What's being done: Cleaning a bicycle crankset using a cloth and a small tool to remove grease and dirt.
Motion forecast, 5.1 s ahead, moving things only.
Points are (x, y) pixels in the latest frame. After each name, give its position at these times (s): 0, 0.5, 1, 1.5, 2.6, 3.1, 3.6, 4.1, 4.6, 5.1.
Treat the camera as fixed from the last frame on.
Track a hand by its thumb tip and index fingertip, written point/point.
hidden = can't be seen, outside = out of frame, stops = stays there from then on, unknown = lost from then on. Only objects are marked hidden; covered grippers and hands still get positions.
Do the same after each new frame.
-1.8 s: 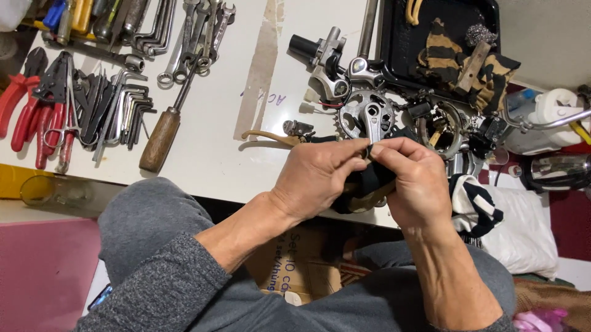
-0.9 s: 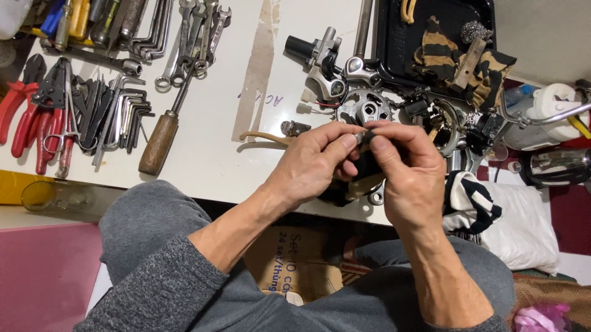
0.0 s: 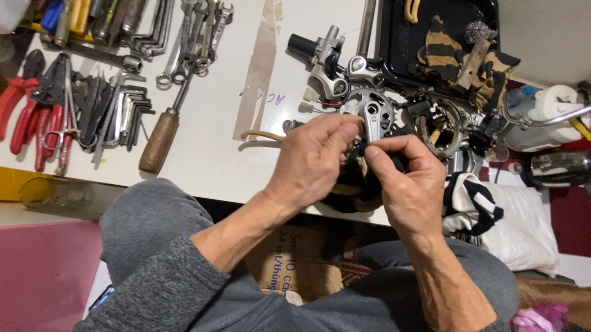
black and tan striped cloth: (358, 184) (366, 179) (364, 182) (366, 181) (314, 171) (355, 154) (374, 154) (372, 161) (371, 165) (370, 171)
small metal clamp ring: (360, 124) (358, 128) (364, 137) (366, 140) (328, 88) (325, 93) hidden hidden hidden hidden
left hand: (349, 122)/(362, 122) (348, 120)/(360, 146) (362, 130)/(366, 155) (366, 141)/(374, 128) (321, 88)/(330, 87) (320, 102)/(325, 92) (360, 140)/(366, 138) (357, 137)/(362, 135) (364, 144)/(364, 145) (365, 149)/(365, 151)
right hand: (369, 149)/(375, 142) (393, 135)/(395, 125) (375, 140)/(372, 134) (383, 138)/(381, 128) (314, 192)/(317, 156) (385, 142)/(397, 138) (380, 141)/(391, 130) (369, 142)/(376, 130) (377, 153)/(379, 141) (381, 156)/(384, 141)

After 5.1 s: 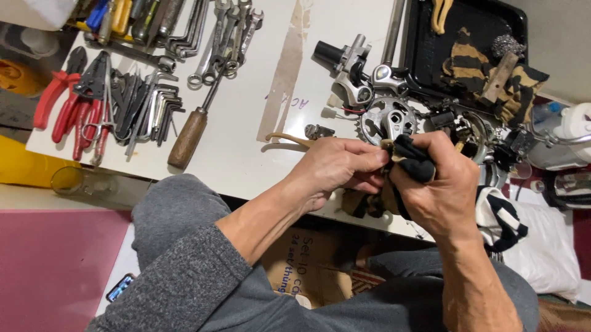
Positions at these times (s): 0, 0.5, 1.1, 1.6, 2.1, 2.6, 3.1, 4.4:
black and tan striped cloth: (395, 175) (401, 168) (385, 173) (365, 171) stops
brake lever with tan handle: (301, 141) (301, 141) (301, 141) (301, 141) (301, 141) (303, 134) (303, 130) (378, 93)
small metal clamp ring: hidden hidden (384, 132) (353, 103) (377, 141) (374, 140) (389, 127) (403, 100)
left hand: (386, 155)/(386, 157) (385, 141)/(386, 131) (383, 141)/(384, 135) (351, 105)/(352, 99) (379, 148)/(380, 137) (357, 151)/(349, 114) (288, 142)/(290, 148) (368, 106)/(377, 87)
right hand: (402, 163)/(405, 148) (419, 153)/(437, 146) (373, 161)/(391, 152) (389, 152)/(422, 112) (372, 156)/(371, 122) (387, 136)/(380, 131) (394, 128)/(398, 134) (422, 100)/(406, 92)

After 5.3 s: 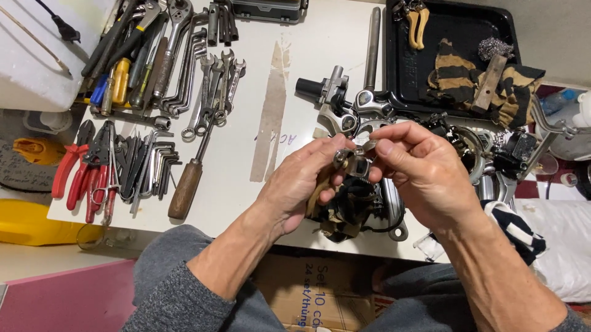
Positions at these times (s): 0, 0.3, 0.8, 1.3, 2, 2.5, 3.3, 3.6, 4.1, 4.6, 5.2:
black and tan striped cloth: (345, 209) (345, 209) (345, 209) (345, 209) (345, 209) (345, 209) (345, 209) (345, 209) (345, 209) (311, 204) (322, 200)
brake lever with tan handle: (332, 172) (336, 180) (340, 179) (320, 183) (319, 184) (320, 184) (324, 197) (321, 199) (292, 167) (261, 178) (268, 152)
small metal clamp ring: (366, 145) (364, 149) (358, 154) (386, 138) (365, 154) (364, 154) (357, 163) (355, 164) (306, 123) (284, 137) hidden
left hand: (344, 137)/(355, 149) (350, 153)/(358, 155) (351, 152)/(355, 160) (342, 142)/(342, 151) (341, 141)/(340, 153) (342, 142)/(342, 154) (353, 166)/(358, 150) (352, 169)/(359, 158) (299, 126)/(307, 110) (281, 133)/(282, 123) (281, 154)/(283, 151)
right hand: (379, 147)/(373, 137) (372, 151)/(370, 139) (361, 161)/(360, 145) (388, 150)/(386, 132) (368, 160)/(367, 148) (369, 159)/(368, 147) (359, 171)/(357, 158) (358, 171)/(353, 154) (345, 191)/(339, 166) (313, 180)/(317, 176) (319, 178)/(322, 173)

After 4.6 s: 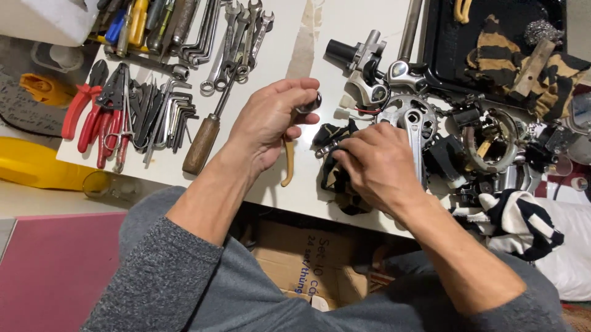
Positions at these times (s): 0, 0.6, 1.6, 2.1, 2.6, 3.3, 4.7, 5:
black and tan striped cloth: (342, 173) (342, 174) (399, 158) (416, 163) (430, 162) (420, 171) (378, 197) (378, 197)
brake lever with tan handle: (291, 140) (303, 113) (297, 155) (318, 150) (332, 171) (367, 185) (388, 152) (392, 157)
small metal clamp ring: (315, 101) hidden hidden (358, 120) (376, 147) (397, 177) (410, 165) (412, 170)
left hand: (315, 94)/(315, 84) (307, 119)/(309, 117) (345, 117)/(348, 101) (355, 109)/(357, 113) (381, 118)/(379, 132) (425, 148)/(418, 160) (410, 162)/(415, 128) (412, 169)/(423, 136)
right hand: (336, 152)/(340, 148) (338, 152)/(341, 147) (498, 141)/(494, 135) (524, 132)/(517, 121) (541, 128)/(551, 116) (455, 143)/(453, 129) (419, 161)/(420, 129) (418, 159)/(416, 131)

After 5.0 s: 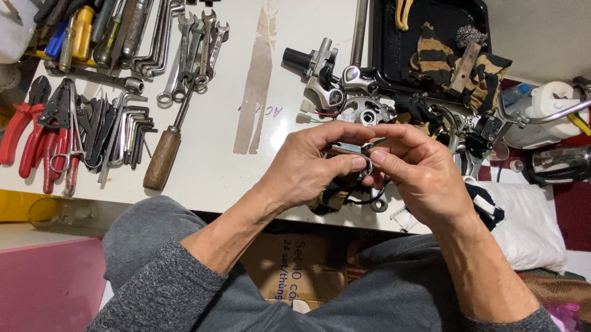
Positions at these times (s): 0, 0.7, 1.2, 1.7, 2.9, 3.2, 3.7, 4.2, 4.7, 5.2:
black and tan striped cloth: (338, 191) (338, 191) (338, 191) (337, 172) (373, 147) (356, 178) stops
brake lever with tan handle: (348, 152) (357, 159) (353, 168) (300, 148) (276, 154) (279, 152) (300, 169) (314, 173) (313, 175) (312, 177)
small metal clamp ring: (367, 162) (365, 159) (367, 159) (326, 107) (302, 122) (306, 123) (335, 143) (350, 146) (345, 141) (347, 149)
left hand: (366, 161)/(372, 130) (360, 164)/(364, 144) (375, 179)/(368, 140) (325, 113)/(326, 101) (280, 119)/(312, 119) (285, 122)/(315, 119) (322, 148)/(341, 140) (343, 152)/(355, 148) (345, 155)/(355, 134) (343, 160)/(348, 135)
right hand: (371, 152)/(367, 127) (370, 154)/(363, 133) (377, 150)/(370, 135) (346, 144)/(343, 134) (316, 134)/(303, 136) (329, 134)/(319, 130) (359, 157)/(358, 141) (353, 156)/(357, 146) (355, 149)/(353, 140) (355, 156)/(344, 138)

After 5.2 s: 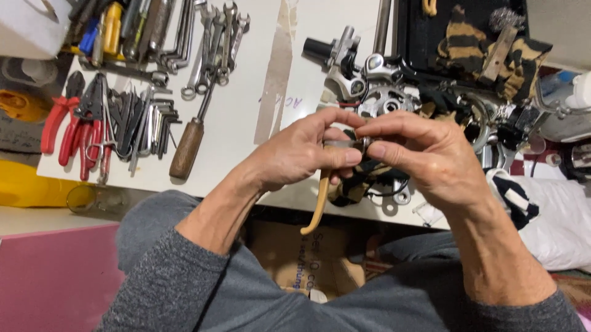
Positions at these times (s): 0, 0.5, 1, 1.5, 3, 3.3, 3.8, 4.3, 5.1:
brake lever with tan handle: (327, 173) (342, 159) (360, 158) (365, 154) (380, 148) (378, 144) (383, 143) (381, 143) (379, 138)
small metal clamp ring: (364, 145) (370, 138) (378, 140) (385, 135) (388, 133) stops
left hand: (359, 156)/(365, 130) (356, 114)/(356, 133) (315, 150)/(320, 152) (319, 142)/(324, 147) (382, 130)/(384, 126) (379, 126)/(382, 124) (384, 131)/(387, 126) (382, 126)/(387, 123) (378, 125)/(382, 117)
right hand: (372, 152)/(360, 133) (378, 137)/(368, 129) (383, 141)/(377, 134) (391, 137)/(381, 131) (395, 133)/(386, 120) stops

